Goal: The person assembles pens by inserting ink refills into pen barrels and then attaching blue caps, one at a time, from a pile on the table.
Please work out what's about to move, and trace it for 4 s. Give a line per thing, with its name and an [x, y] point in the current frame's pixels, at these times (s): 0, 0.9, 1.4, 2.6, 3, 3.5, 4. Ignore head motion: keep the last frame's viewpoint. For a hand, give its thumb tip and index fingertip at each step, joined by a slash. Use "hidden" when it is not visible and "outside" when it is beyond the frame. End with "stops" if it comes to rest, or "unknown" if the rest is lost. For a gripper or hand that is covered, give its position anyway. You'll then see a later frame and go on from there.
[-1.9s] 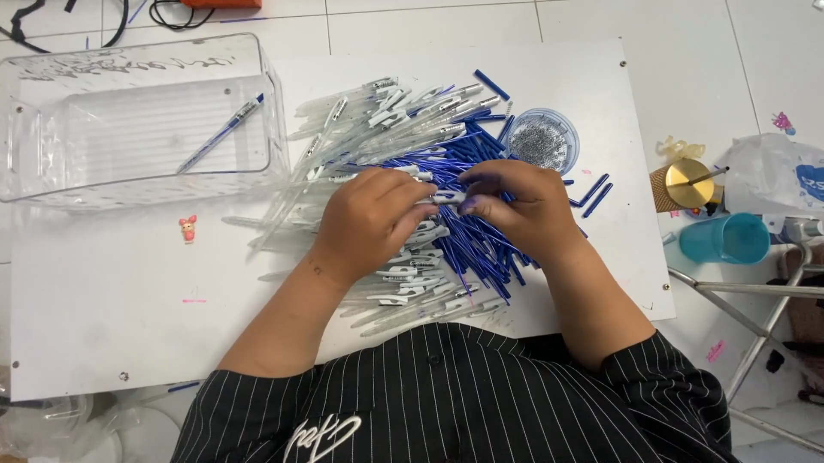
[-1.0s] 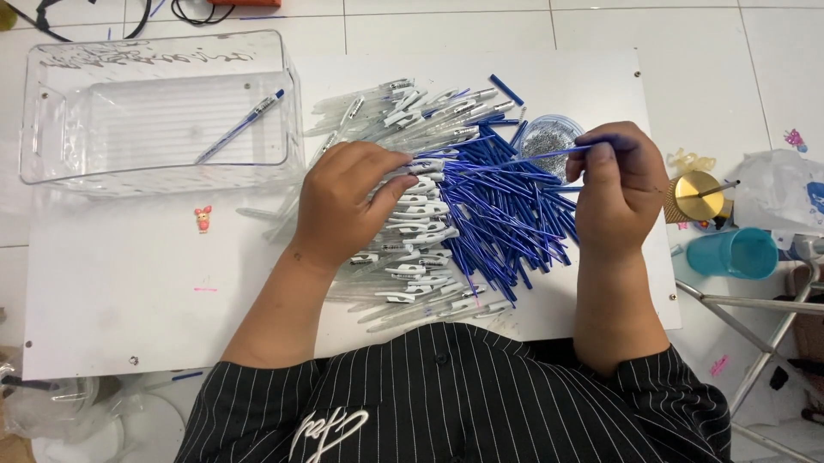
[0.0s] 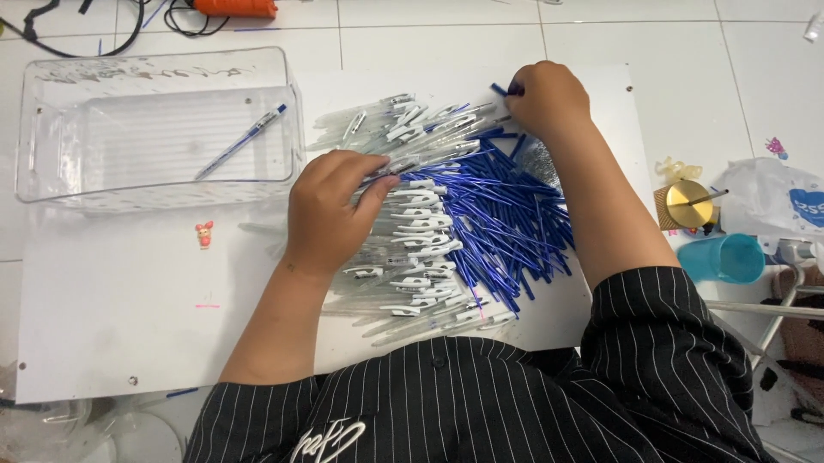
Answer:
clear pen barrel with white clip: [376, 174] [416, 188] [410, 192] [304, 128] [274, 132] [233, 137] [233, 137]
blue pen cap: [507, 95] [492, 164] [468, 180] hidden hidden [273, 108] [273, 108]
left hand: [397, 179]/[386, 162] [434, 195]/[433, 180] [426, 198]/[429, 175] [318, 125]/[323, 122] [277, 124]/[262, 122] [341, 188]/[344, 188] [367, 172]/[366, 161]
right hand: [512, 101]/[513, 97] [499, 168]/[504, 152] [466, 183]/[451, 166] [516, 138]/[525, 94] [527, 115]/[522, 112] [544, 142]/[544, 128] [543, 145]/[538, 129]

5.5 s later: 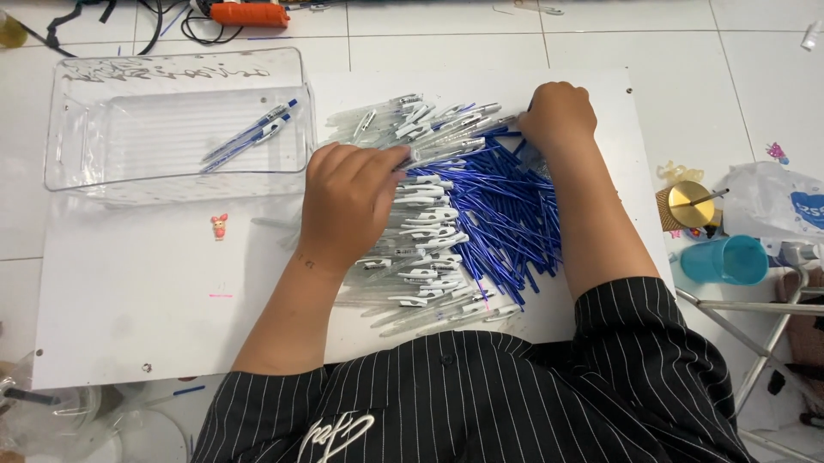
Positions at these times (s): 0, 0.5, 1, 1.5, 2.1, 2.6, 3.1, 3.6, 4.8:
clear pen barrel with white clip: [397, 163] [417, 195] [416, 198] [403, 192] [402, 190] [401, 186] [403, 190] [405, 190] [380, 166]
thin blue ink refill: hidden hidden hidden hidden [461, 179] [466, 178] [468, 179] hidden [441, 126]
left hand: [397, 170]/[406, 155] [434, 198]/[437, 177] [432, 203]/[440, 181] [423, 192]/[422, 171] [417, 193]/[419, 177] [413, 192]/[416, 178] [416, 196]/[421, 182] [418, 196]/[423, 181] [398, 170]/[393, 151]
right hand: [527, 116]/[537, 124] [481, 179]/[476, 170] [473, 180]/[469, 168] [487, 180]/[487, 150] [484, 188]/[479, 174] [500, 179]/[495, 170] [503, 178]/[496, 168] [486, 214]/[485, 136] [505, 166]/[499, 145]

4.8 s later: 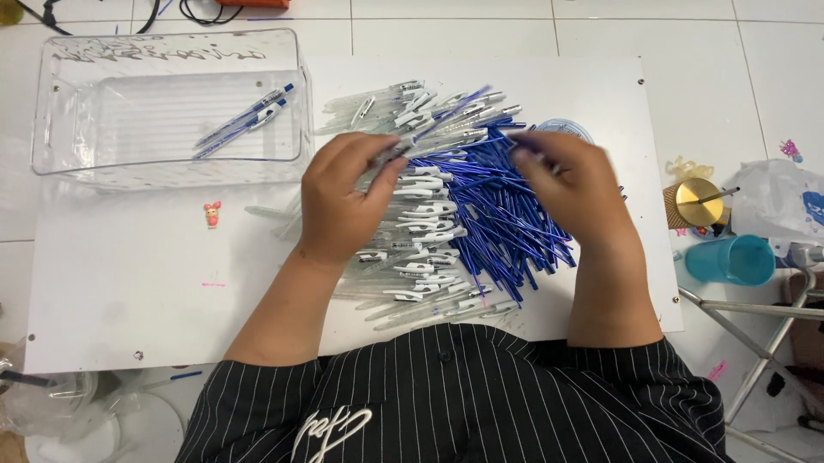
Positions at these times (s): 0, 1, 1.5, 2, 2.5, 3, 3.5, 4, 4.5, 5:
clear pen barrel with white clip: [386, 153] [406, 179] [408, 179] [415, 190] [418, 190] [410, 181] [423, 186] [405, 169] [323, 167] [250, 165]
blue pen cap: [530, 149] [481, 171] [472, 172] [469, 185] [468, 185] [466, 175] [471, 182] hidden hidden hidden
left hand: [405, 158]/[400, 138] [423, 185]/[427, 147] [423, 186]/[429, 149] [426, 195]/[445, 163] [432, 199]/[448, 165] [417, 190]/[420, 153] [431, 190]/[451, 178] [407, 174]/[428, 161] [282, 114]/[274, 119] [396, 200]/[401, 181]
right hand: [515, 157]/[510, 134] [482, 173]/[477, 162] [488, 168]/[482, 159] [468, 183]/[464, 178] [462, 186]/[458, 180] [478, 178]/[473, 167] [473, 183]/[469, 179] [476, 174]/[475, 145] [501, 132]/[499, 129] [568, 119]/[571, 112]

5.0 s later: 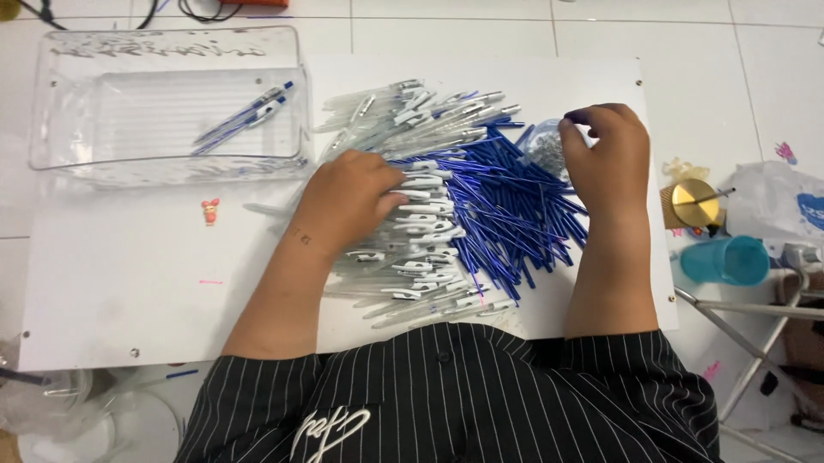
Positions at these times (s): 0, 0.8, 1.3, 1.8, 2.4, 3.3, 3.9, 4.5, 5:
clear pen barrel with white clip: hidden [401, 172] [404, 178] [405, 173] [427, 183] [436, 191] [435, 193] [410, 152] [414, 154]
left hand: [396, 202]/[401, 183] [407, 186]/[411, 181] [402, 182]/[406, 176] [402, 181]/[406, 171] [429, 186]/[431, 178] [437, 191]/[441, 185] [438, 194]/[444, 187] [405, 156]/[410, 153] [404, 159]/[415, 158]
right hand: [568, 123]/[571, 116] [556, 133]/[559, 128] [553, 153]/[559, 139] [555, 142]/[556, 131] [497, 157]/[494, 144] [474, 176]/[468, 171] [469, 187]/[454, 168] [474, 171]/[470, 161] [603, 118]/[598, 122]

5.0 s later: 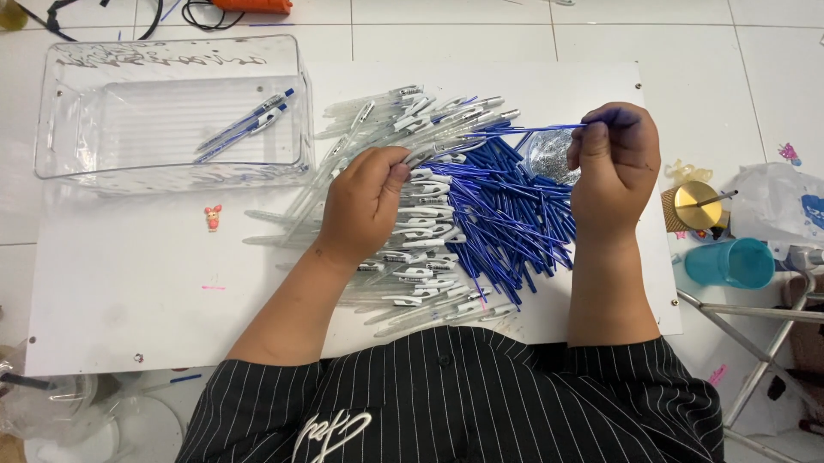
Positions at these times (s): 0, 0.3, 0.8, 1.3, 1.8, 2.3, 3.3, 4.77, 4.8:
clear pen barrel with white clip: [412, 157] [412, 159] [413, 163] [422, 178] [388, 148] [424, 182] stops
thin blue ink refill: [534, 129] [519, 136] [514, 142] [464, 167] hidden hidden hidden hidden hidden
left hand: [401, 162]/[412, 161] [401, 165]/[412, 164] [406, 169]/[415, 167] [426, 181]/[432, 177] [382, 152]/[389, 147] [425, 187]/[430, 177] [421, 193]/[428, 181] [426, 198]/[425, 148] [426, 198]/[425, 148]
right hand: [598, 120]/[593, 124] [583, 124]/[576, 129] [575, 127]/[566, 131] [498, 165]/[497, 147] [521, 200]/[519, 177] [485, 179]/[479, 167] [490, 178]/[491, 170] [484, 177]/[476, 174] [484, 176]/[476, 174]

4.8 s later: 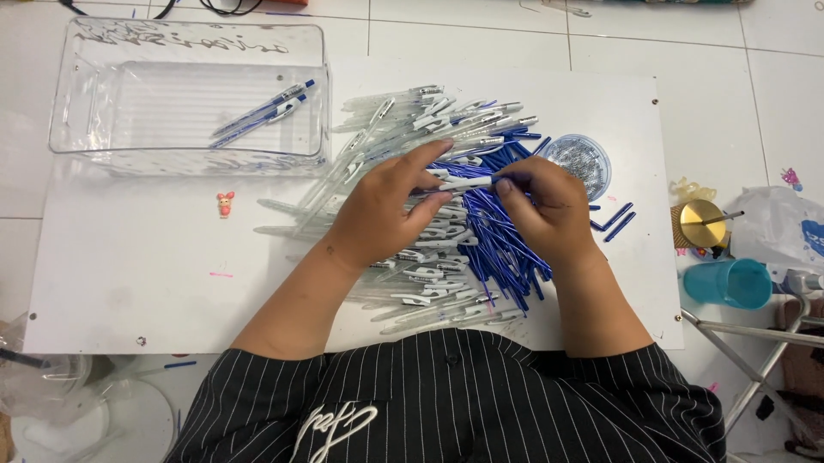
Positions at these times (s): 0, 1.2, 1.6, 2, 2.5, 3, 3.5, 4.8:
clear pen barrel with white clip: [448, 185] [305, 139] [284, 142] stops
blue pen cap: [498, 181] hidden [324, 140] stops
clear pen barrel with white clip: hidden hidden hidden [418, 164] [441, 177] [452, 183] [450, 183] [427, 166]
left hand: [445, 197]/[450, 147] [326, 113]/[317, 106] [413, 176]/[419, 171] [413, 167]/[415, 156] [440, 176]/[444, 168] [452, 186]/[458, 175] [454, 193]/[461, 177] [432, 177]/[433, 159]
right hand: [505, 178]/[496, 176] [597, 126]/[587, 126] [575, 156]/[579, 145] [561, 175]/[566, 166] [581, 154]/[585, 147] [567, 174]/[570, 161] [578, 143]/[580, 140] [498, 199]/[495, 184]

